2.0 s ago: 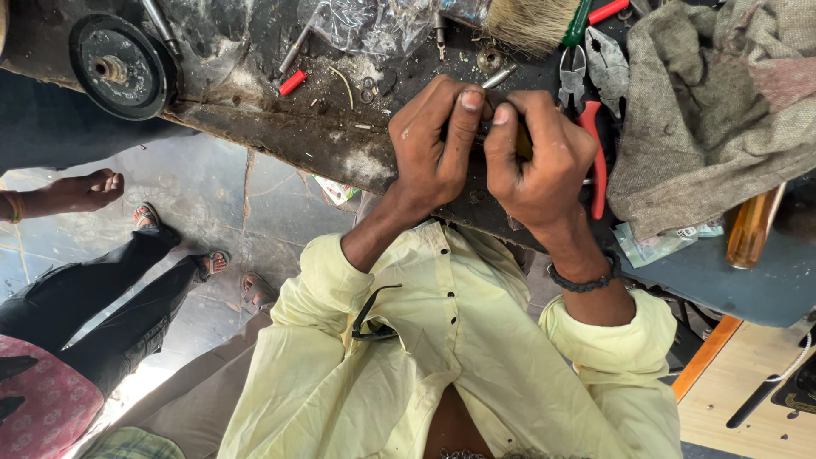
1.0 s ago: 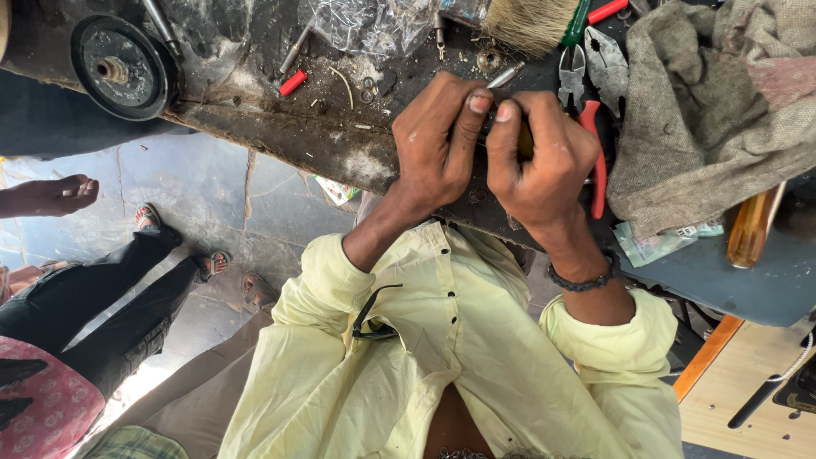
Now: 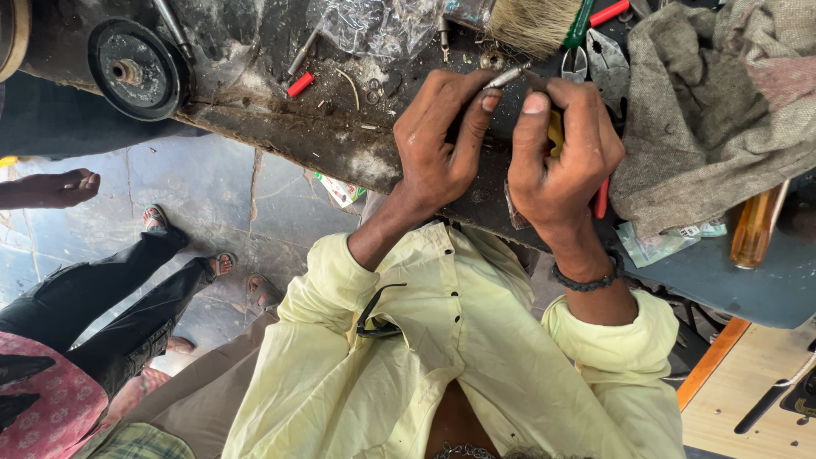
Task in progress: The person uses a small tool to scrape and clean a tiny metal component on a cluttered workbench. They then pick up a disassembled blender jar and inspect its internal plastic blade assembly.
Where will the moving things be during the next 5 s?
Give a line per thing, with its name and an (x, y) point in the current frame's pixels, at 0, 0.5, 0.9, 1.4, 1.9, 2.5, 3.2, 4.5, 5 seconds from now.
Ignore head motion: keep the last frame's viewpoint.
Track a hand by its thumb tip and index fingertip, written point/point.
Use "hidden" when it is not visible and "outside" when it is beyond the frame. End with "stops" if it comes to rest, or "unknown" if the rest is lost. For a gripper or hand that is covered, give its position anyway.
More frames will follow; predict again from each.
yellow-handled scraping blade: (552, 124) (553, 123) (551, 126) (556, 128) (549, 132) (535, 130) (527, 117) (535, 117) (535, 127)

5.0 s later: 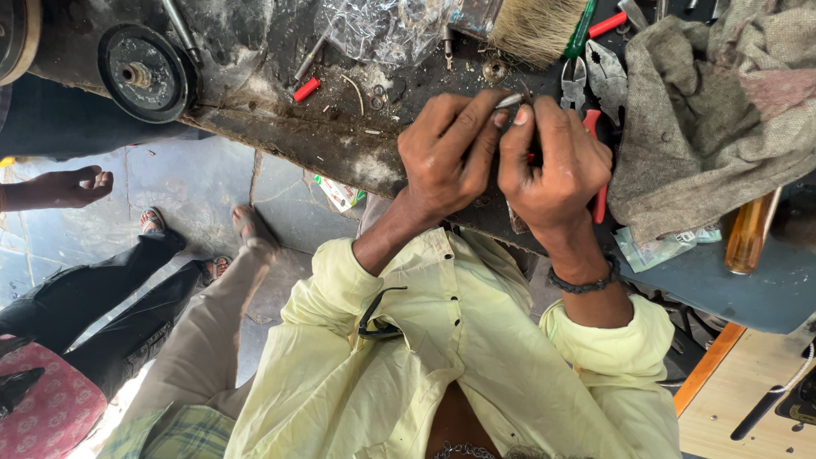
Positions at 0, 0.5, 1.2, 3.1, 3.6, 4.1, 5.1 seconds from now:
right hand: (527, 106)/(535, 99) (525, 113)/(532, 114) (528, 114)/(534, 104) (531, 131)/(533, 111) (536, 130)/(536, 116) (534, 125)/(528, 110) (537, 121)/(532, 93)

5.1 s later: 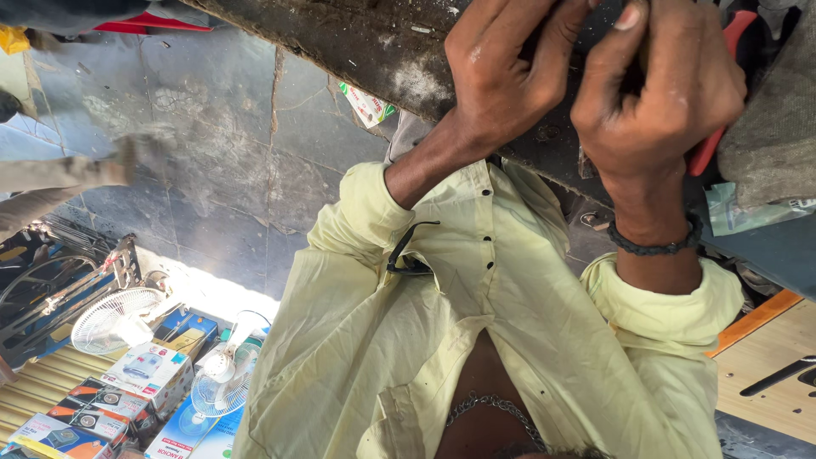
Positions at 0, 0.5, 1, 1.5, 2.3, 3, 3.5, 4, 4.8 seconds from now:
yellow-handled scraping blade: hidden hidden (644, 33) (632, 36) (643, 37) (636, 30) (627, 18) (633, 28) (628, 27)
left hand: outside (592, 5)/outside outside (594, 3)/outside outside outside outside outside outside
right hand: (649, 14)/outside (643, 16)/outside (645, 6)/outside (626, 9)/outside (636, 6)/outside (628, 0)/outside outside outside outside

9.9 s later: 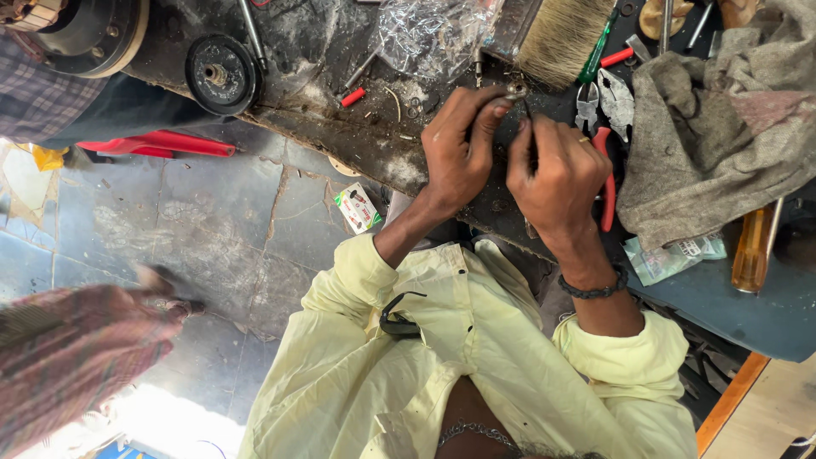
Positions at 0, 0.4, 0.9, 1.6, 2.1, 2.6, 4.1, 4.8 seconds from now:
small silver metal pin: (509, 97) (498, 92) (501, 92) (521, 101) (514, 107) (519, 101) (510, 95) (522, 107)
yellow-handled scraping blade: (532, 134) (528, 133) (529, 133) (545, 132) (541, 138) (568, 126) (528, 115) (539, 113)
left hand: (499, 103)/(501, 88) (491, 100)/(495, 83) (495, 100)/(497, 85) (507, 107)/(512, 90) (504, 112)/(507, 95) (510, 106)/(510, 89) (501, 102)/(503, 89) (512, 113)/(514, 100)
right hand: (527, 123)/(535, 121) (526, 123)/(531, 118) (525, 122)/(531, 117) (535, 114)/(545, 106) (537, 122)/(544, 114) (555, 112)/(587, 71) (525, 122)/(537, 75) (530, 117)/(551, 71)

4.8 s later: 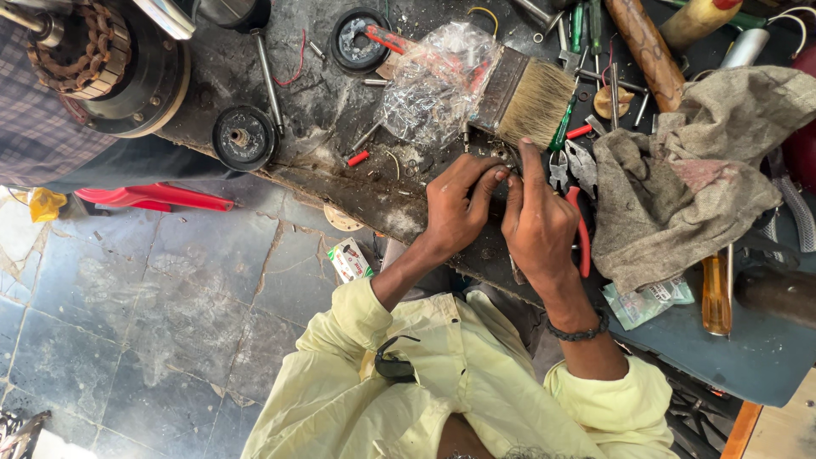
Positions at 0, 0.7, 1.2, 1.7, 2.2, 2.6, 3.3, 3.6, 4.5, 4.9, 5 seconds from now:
small silver metal pin: (506, 167) (502, 168) (498, 162) (502, 165) (501, 165) (506, 171) (507, 168) (494, 158) (502, 165) (485, 153) (487, 153)
left hand: (498, 172)/(500, 162) (496, 173)/(498, 161) (492, 169)/(494, 156) (493, 169)/(496, 157) (494, 169)/(496, 158) (500, 175)/(502, 163) (500, 172)/(502, 161) (487, 163)/(489, 152) (494, 168)/(495, 157) (486, 159)/(484, 144) (488, 160)/(486, 144)
right hand: (513, 175)/(529, 141) (513, 181)/(518, 140) (510, 184)/(513, 144) (511, 183)/(515, 142) (510, 181)/(516, 142) (512, 182)/(521, 140) (511, 181)/(521, 138) (503, 187)/(513, 140) (510, 182)/(518, 136) (507, 177)/(517, 157) (506, 178)/(516, 160)

